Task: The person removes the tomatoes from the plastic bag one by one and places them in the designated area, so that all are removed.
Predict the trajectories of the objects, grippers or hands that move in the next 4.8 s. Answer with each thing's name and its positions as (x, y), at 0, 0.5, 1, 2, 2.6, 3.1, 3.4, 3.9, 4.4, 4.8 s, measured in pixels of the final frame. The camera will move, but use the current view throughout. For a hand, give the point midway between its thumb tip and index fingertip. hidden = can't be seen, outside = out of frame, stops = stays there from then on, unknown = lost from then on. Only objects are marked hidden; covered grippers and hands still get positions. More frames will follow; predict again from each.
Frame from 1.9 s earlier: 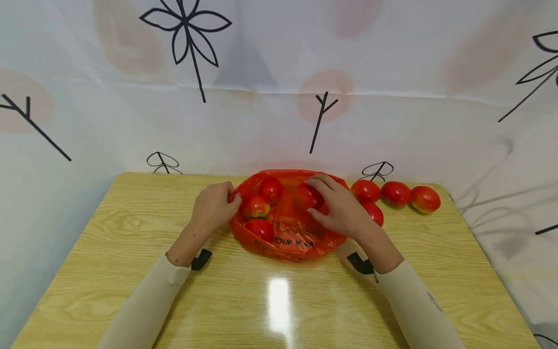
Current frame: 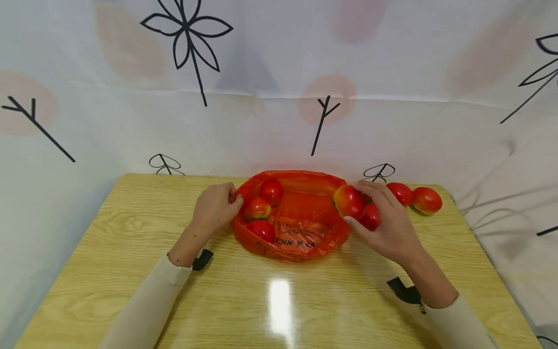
red tomato: (348, 202) (366, 200) (380, 203) (402, 209) (408, 210) (408, 212) (407, 214) (406, 218) stops
right hand: (359, 205) (376, 204) (390, 206) (412, 212) (417, 213) (417, 216) (415, 218) (415, 220) stops

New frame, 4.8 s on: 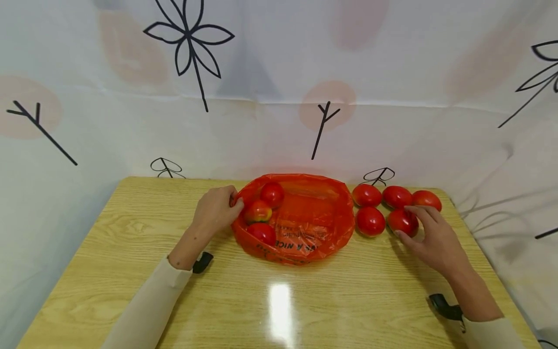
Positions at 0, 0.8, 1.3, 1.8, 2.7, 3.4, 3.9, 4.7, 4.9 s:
right hand: (411, 223) (384, 220) (359, 220) (339, 221) (307, 225) (285, 233) (272, 241) (268, 246) (268, 245)

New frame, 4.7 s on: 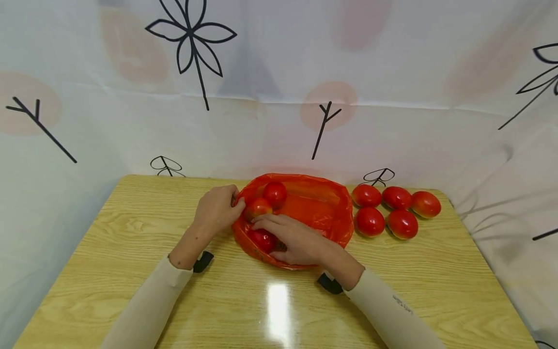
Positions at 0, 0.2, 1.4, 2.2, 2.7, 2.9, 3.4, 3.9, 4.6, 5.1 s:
red tomato: (263, 238) (263, 239) (270, 237) (279, 234) (287, 231) (290, 231) (299, 230) (311, 230) (332, 230) (348, 228)
right hand: (268, 245) (268, 244) (275, 242) (284, 238) (291, 235) (295, 235) (304, 236) (317, 237) (339, 235) (354, 232)

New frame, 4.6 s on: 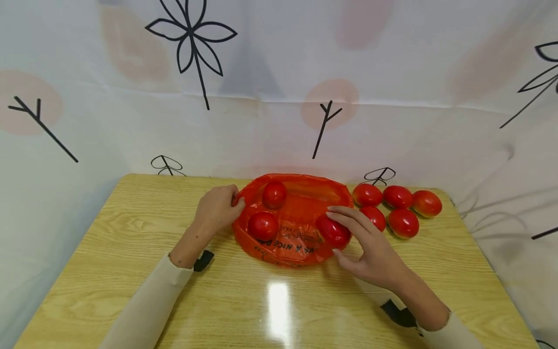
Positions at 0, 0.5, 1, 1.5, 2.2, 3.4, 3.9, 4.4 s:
red tomato: (333, 230) (349, 228) (363, 226) (375, 224) (389, 224) (426, 216) (436, 216) (443, 220)
right hand: (340, 235) (355, 232) (368, 230) (382, 229) (396, 228) (434, 218) (443, 218) (449, 221)

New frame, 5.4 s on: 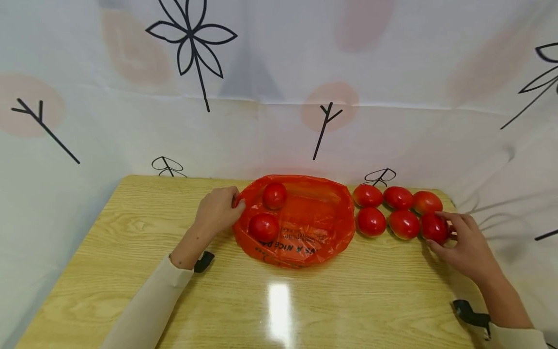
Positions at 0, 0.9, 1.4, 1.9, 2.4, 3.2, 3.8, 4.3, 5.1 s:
right hand: (443, 231) (443, 227) (428, 219) (395, 214) (373, 214) (340, 217) (322, 219) (309, 223) (286, 228)

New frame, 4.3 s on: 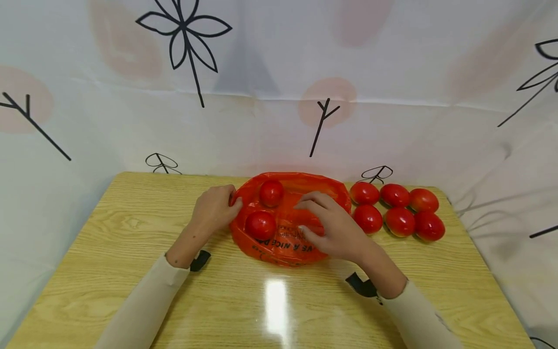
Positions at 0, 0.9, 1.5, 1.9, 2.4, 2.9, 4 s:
red tomato: (260, 225) (260, 225) (260, 225) (257, 227) (257, 226) (259, 225) (279, 226)
right hand: (306, 221) (282, 226) (267, 227) (260, 231) (260, 231) (262, 228) (281, 229)

